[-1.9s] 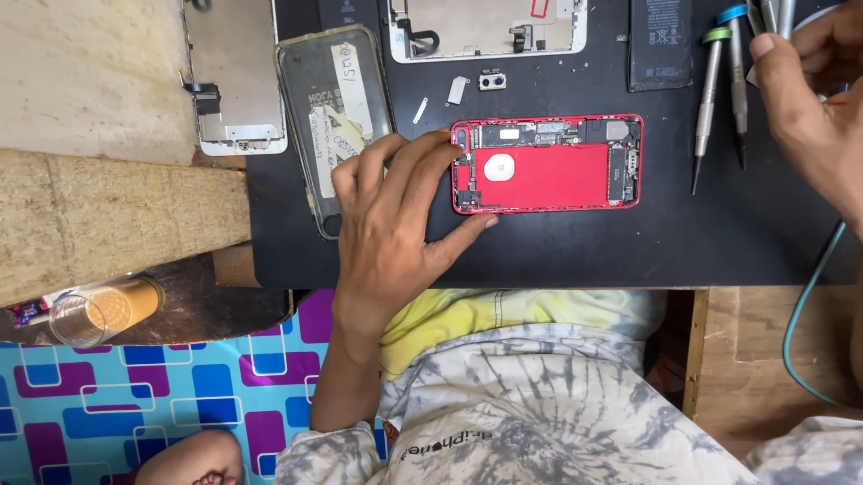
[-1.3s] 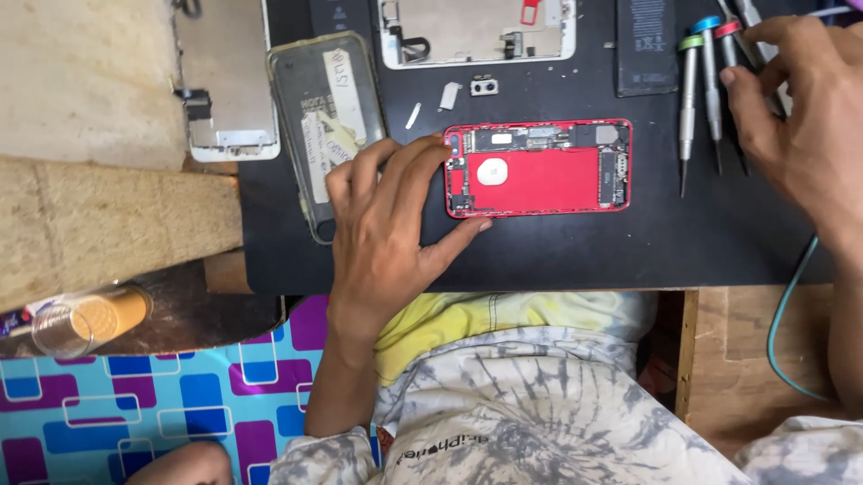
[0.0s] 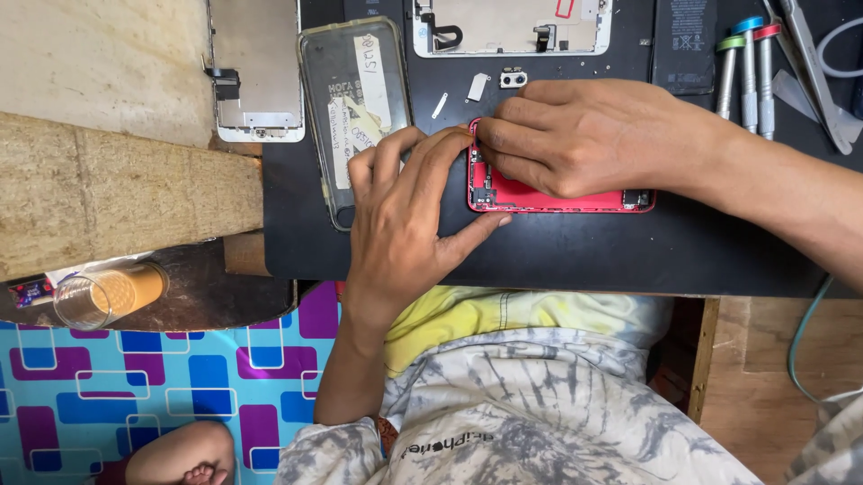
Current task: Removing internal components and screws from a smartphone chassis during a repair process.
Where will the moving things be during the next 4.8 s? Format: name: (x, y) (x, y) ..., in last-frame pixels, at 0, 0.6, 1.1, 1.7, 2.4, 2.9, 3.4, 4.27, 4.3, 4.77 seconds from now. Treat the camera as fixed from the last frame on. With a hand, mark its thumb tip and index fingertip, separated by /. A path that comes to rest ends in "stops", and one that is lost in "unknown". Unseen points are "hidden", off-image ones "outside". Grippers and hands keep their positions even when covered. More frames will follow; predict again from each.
left hand: (512, 209)/(466, 139) (511, 212)/(466, 140) (511, 207)/(472, 145) (510, 212)/(466, 141) (510, 213)/(466, 141) (512, 214)/(467, 142) (512, 210)/(469, 141) (520, 209)/(484, 150) stops
right hand: (497, 137)/(494, 142) (499, 136)/(490, 139) (527, 182)/(527, 170) (497, 177)/(500, 184) (506, 175)/(494, 181) (512, 169)/(492, 176) (502, 181)/(514, 177) (635, 139)/(631, 117) (631, 140)/(629, 117) (579, 149)/(600, 112)

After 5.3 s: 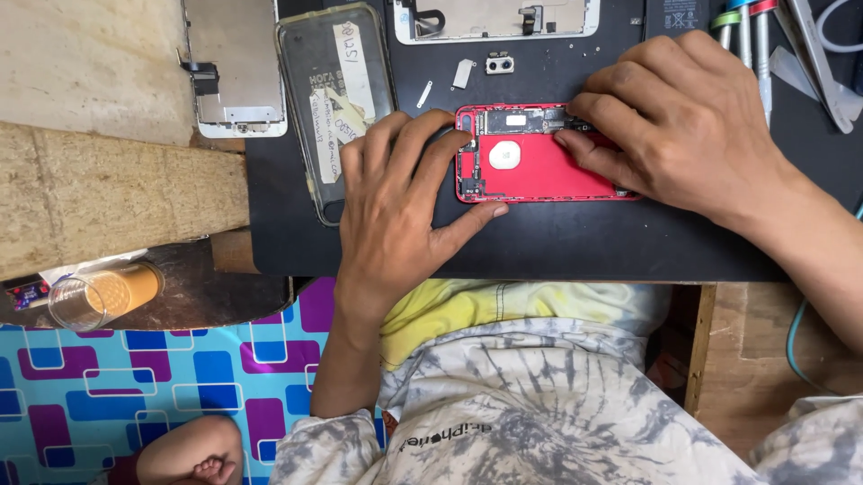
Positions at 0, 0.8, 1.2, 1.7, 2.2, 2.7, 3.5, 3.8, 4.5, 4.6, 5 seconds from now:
green-capped screwdriver: (725, 30) (725, 30) (729, 96) (673, 66) (511, 124) (503, 158) (480, 199) (484, 194) stops
clear phone case with tape labels: (336, 108) (336, 108) (336, 108) (336, 108) (336, 108) (336, 108) (336, 108) (336, 108) (345, 121) (344, 119) (311, 51)
left hand: (507, 201)/(466, 139) (506, 202)/(462, 140) (509, 202)/(463, 138) (506, 206)/(453, 148) (501, 209)/(447, 159) (498, 207)/(449, 161) (498, 206)/(447, 166) (489, 201)/(434, 165) (416, 183)/(303, 141) (403, 188)/(304, 150) (374, 116)/(276, 73)
right hand: (551, 124)/(577, 99) outside (706, 87)/(743, 93) (654, 71)/(676, 62) (506, 150)/(561, 56) (503, 178)/(541, 110) (491, 197)/(504, 161) (487, 200)/(511, 151) stops

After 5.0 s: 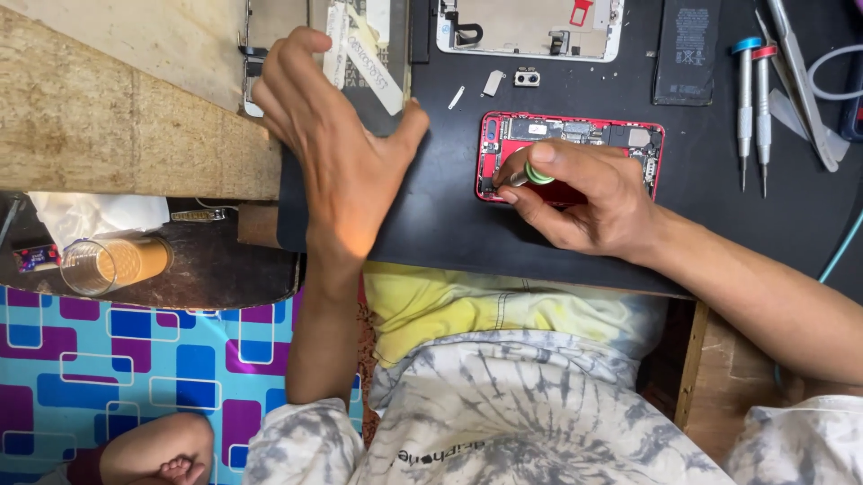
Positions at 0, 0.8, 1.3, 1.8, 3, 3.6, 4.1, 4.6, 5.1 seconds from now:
green-capped screwdriver: (520, 176) (522, 171) (527, 164) (524, 175) (530, 147) (538, 147) (575, 111) (579, 109) (560, 124)
clear phone case with tape labels: (364, 47) (370, 48) (374, 44) (380, 38) stops
left hand: (412, 111)/(335, 60) (433, 81)/(341, 43) (429, 111)/(335, 52) (430, 98)/(342, 43) (454, 168)/(440, 139) (463, 170)/(463, 147) (502, 178)/(500, 173) (455, 144)/(463, 135) (445, 162)/(452, 142)
right hand: (506, 191)/(537, 147) (511, 187)/(544, 139) (515, 181)/(550, 134) (504, 198)/(544, 144) (516, 181)/(550, 111) (515, 186)/(567, 103) (538, 148)/(639, 41) (541, 144)/(638, 45) (531, 151)/(612, 63)

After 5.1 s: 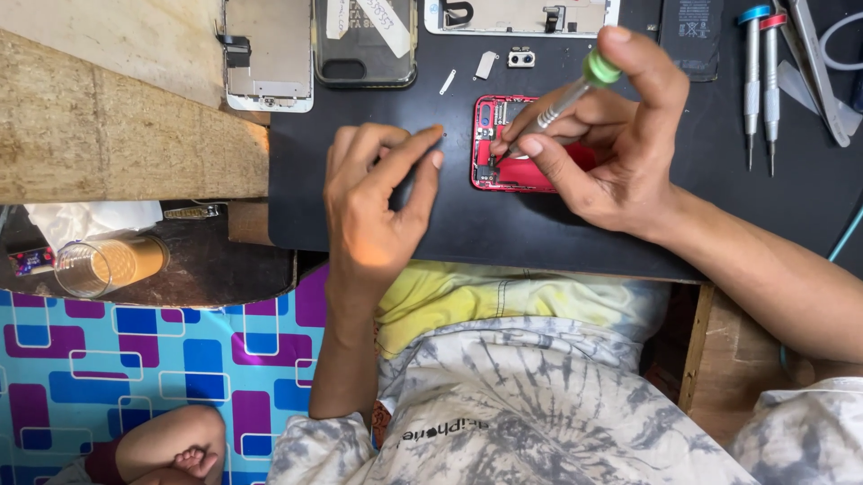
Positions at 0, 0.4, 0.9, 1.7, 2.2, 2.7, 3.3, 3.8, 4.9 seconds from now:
green-capped screwdriver: (554, 110) (672, 30) (750, 66) (728, 80) stops
red-capped screwdriver: (771, 94) (771, 94) (771, 94) (807, 49) (525, 108) (507, 134) (502, 152) (498, 158) (503, 143)
left hand: (437, 152)/(443, 130) (449, 165)/(450, 147) (456, 167)/(452, 143) (459, 165)/(454, 142) (456, 166)/(450, 146) (454, 166)/(450, 147) (455, 167)/(450, 149) (454, 165)/(450, 147) (454, 167)/(451, 156)
right hand: (526, 137)/(610, 40) (668, 10)/(674, 54) (737, 85)/(759, 49) outside/(784, 48) (515, 144)/(564, 57) (506, 161)/(538, 100) (497, 172)/(519, 130) (491, 178)/(528, 123) (494, 168)/(545, 108)

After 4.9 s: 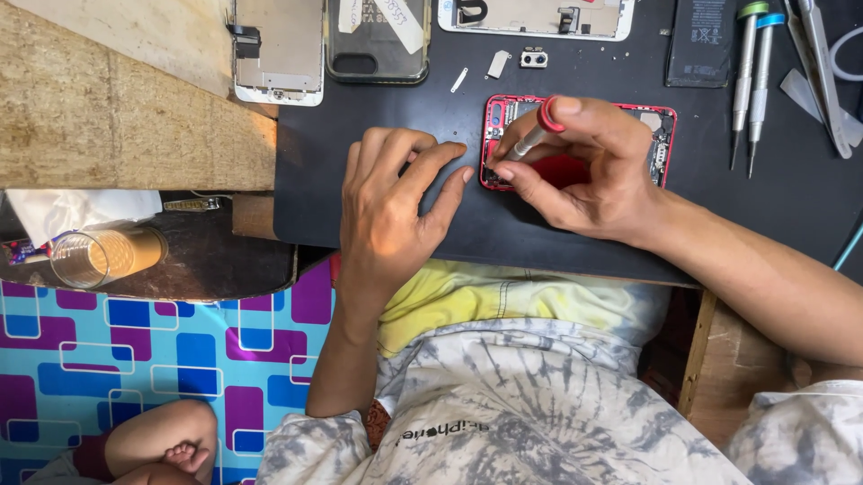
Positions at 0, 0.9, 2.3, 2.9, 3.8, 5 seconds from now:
red-capped screwdriver: (527, 141) (557, 106) (526, 135) (517, 139) (526, 134) (552, 109)
left hand: (466, 165)/(464, 154) (445, 151)/(450, 149) (453, 163)/(459, 152) (453, 162)/(458, 154) (461, 166)/(462, 156) (431, 136)/(432, 135)
right hand: (506, 168)/(566, 108) (526, 144)/(616, 62) (514, 154)/(559, 102) (513, 159)/(542, 115) (503, 161)/(562, 104) (518, 148)/(607, 70)

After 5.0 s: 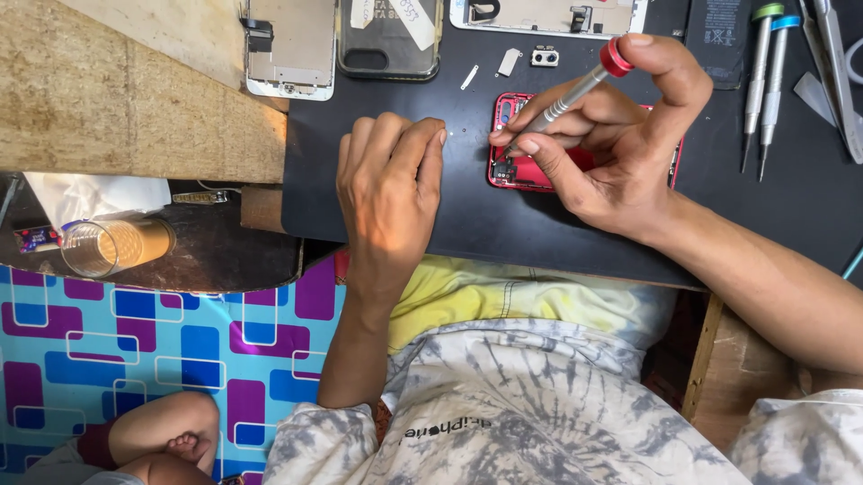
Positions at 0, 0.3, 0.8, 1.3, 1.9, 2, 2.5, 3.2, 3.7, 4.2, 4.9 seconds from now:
red-capped screwdriver: (562, 105) (563, 105) (601, 64) (603, 147) (578, 161) (579, 161) (579, 161) (580, 160) (581, 167) (584, 162) (585, 159)
left hand: (439, 131)/(440, 130) (438, 133)/(443, 125) (439, 140)/(445, 122) (475, 159)/(470, 153) (497, 175)/(483, 159) (497, 175)/(483, 159) (497, 175)/(488, 161) stops
right hand: (527, 144)/(620, 66) (527, 143)/(622, 64) (558, 88)/outside (576, 152)/(583, 140) (570, 163)/(569, 159) (571, 163)/(569, 160) (573, 161)/(568, 160) (570, 159)/(566, 158) (560, 181)/(563, 161) (559, 177)/(570, 143) (564, 174)/(574, 142)

